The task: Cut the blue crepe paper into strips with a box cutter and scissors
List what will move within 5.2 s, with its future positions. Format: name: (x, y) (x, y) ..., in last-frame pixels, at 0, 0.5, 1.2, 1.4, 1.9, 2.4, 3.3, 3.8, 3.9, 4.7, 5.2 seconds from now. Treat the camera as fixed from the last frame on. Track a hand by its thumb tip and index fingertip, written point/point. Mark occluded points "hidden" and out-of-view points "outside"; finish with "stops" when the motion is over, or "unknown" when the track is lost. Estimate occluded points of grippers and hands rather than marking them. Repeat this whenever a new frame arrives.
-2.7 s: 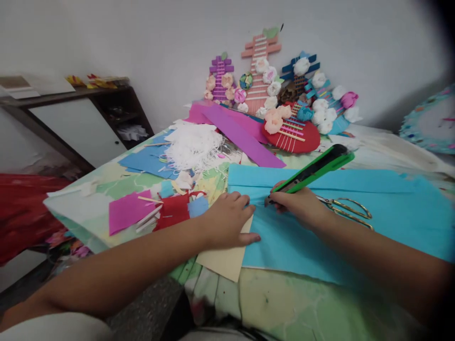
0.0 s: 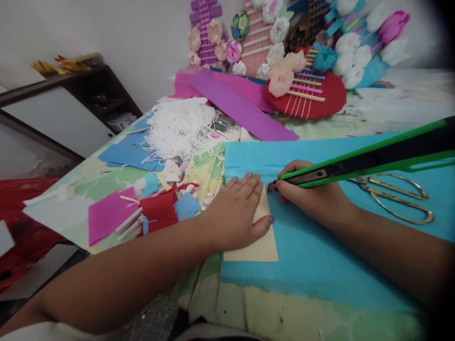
green and black box cutter: (359, 162) (355, 163) (352, 158) (352, 157) (352, 153) (343, 149) (332, 140) (334, 139) (329, 138) (323, 135) (316, 135)
cream rectangular card: hidden hidden (256, 239) (255, 239) (255, 241) (255, 241) (255, 240) (255, 240) (255, 240) (212, 266) (201, 201)
right hand: (277, 183)/(281, 182) (271, 185)/(282, 187) (268, 182)/(280, 187) (267, 183)/(280, 187) (268, 183)/(280, 186) (268, 182)/(278, 187) (264, 185)/(276, 190) (268, 179)/(280, 189) (266, 181)/(280, 190) (267, 177)/(281, 188) (261, 182)/(278, 190)

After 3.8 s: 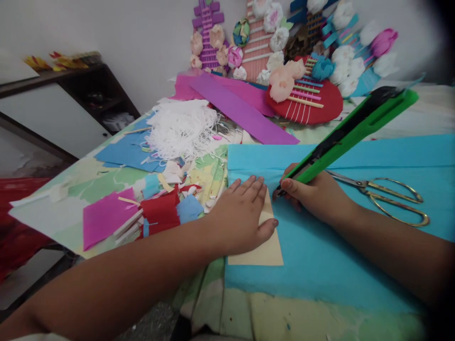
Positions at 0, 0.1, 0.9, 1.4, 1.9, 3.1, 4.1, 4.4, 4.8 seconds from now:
green and black box cutter: (338, 143) (334, 142) (328, 139) (321, 140) (311, 138) (326, 142) stops
cream rectangular card: (259, 243) (259, 243) (217, 270) (204, 203) stops
left hand: (276, 221)/(265, 186) (276, 221)/(266, 186) (257, 230)/(256, 206) (270, 246)/(268, 209) (270, 247)/(268, 211) (271, 245)/(269, 208) stops
right hand: (273, 181)/(284, 191) (271, 183)/(284, 193) (273, 179)/(284, 191) (266, 184)/(282, 192) (263, 186)/(282, 192) (264, 188)/(283, 192) (267, 185)/(283, 191) (263, 190)/(281, 193) (273, 180)/(284, 190)

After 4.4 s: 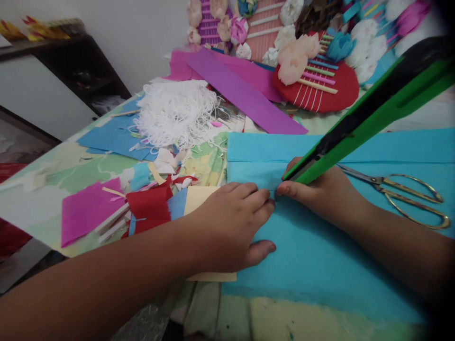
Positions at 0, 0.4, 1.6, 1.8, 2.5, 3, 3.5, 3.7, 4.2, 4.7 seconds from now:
green and black box cutter: (352, 129) (354, 128) (348, 126) (344, 125) (344, 124) (342, 122) (340, 122) (341, 121) (349, 127) (344, 123)
right hand: (269, 185)/(288, 189) (283, 173)/(292, 185) (283, 175)/(293, 187) (280, 182)/(294, 191) (271, 189)/(292, 193) (267, 188)/(291, 194) (275, 178)/(295, 190) (271, 181)/(290, 189) (273, 187)/(292, 192) (277, 182)/(292, 190)

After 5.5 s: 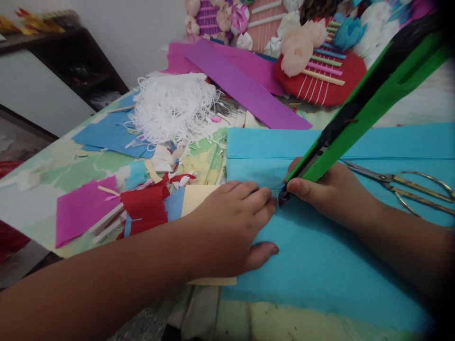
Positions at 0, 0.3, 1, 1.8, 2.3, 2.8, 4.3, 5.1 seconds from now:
green and black box cutter: (352, 117) (358, 124) (355, 116) (348, 115) (348, 116) (355, 122) (356, 131) (359, 119)
right hand: (277, 184)/(292, 193) (274, 189)/(297, 195) (288, 171)/(296, 185) (276, 186)/(295, 194) (277, 184)/(295, 193) (276, 192)/(299, 196) (275, 195)/(299, 200) (279, 185)/(298, 193)

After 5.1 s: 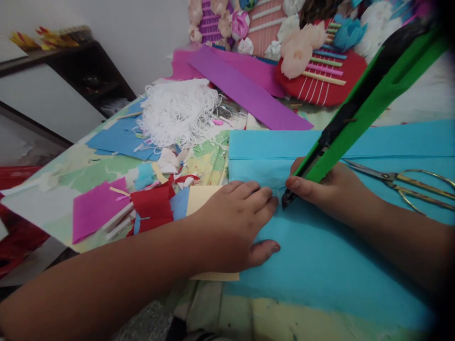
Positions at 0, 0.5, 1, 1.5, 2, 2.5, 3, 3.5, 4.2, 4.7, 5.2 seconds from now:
green and black box cutter: (354, 119) (346, 121) (347, 121) (348, 123) (355, 125) (356, 123) (349, 124) (344, 124) (354, 130) (343, 127) (340, 126)
right hand: (279, 184)/(298, 192) (274, 185)/(296, 193) (274, 187)/(296, 193) (278, 189)/(296, 198) (275, 195)/(298, 199) (282, 189)/(299, 195) (278, 196)/(293, 200) (274, 193)/(293, 199) (274, 200)/(295, 203) (271, 196)/(296, 201) (275, 194)/(294, 202)

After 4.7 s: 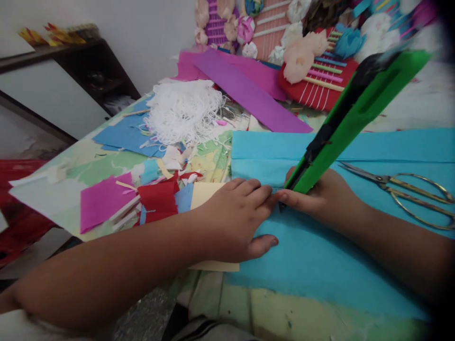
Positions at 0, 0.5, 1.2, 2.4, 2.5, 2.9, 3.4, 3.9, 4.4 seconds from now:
green and black box cutter: (340, 130) (336, 129) (343, 133) (373, 142) (366, 140) (353, 141) (358, 148) (351, 155) (344, 150)
right hand: (271, 193)/(294, 198) (275, 191)/(293, 200) (276, 198)/(298, 204) (296, 176)/(304, 179) (289, 187)/(303, 190) (290, 177)/(301, 191) (277, 197)/(297, 195) (274, 199)/(298, 199) (270, 196)/(300, 202)

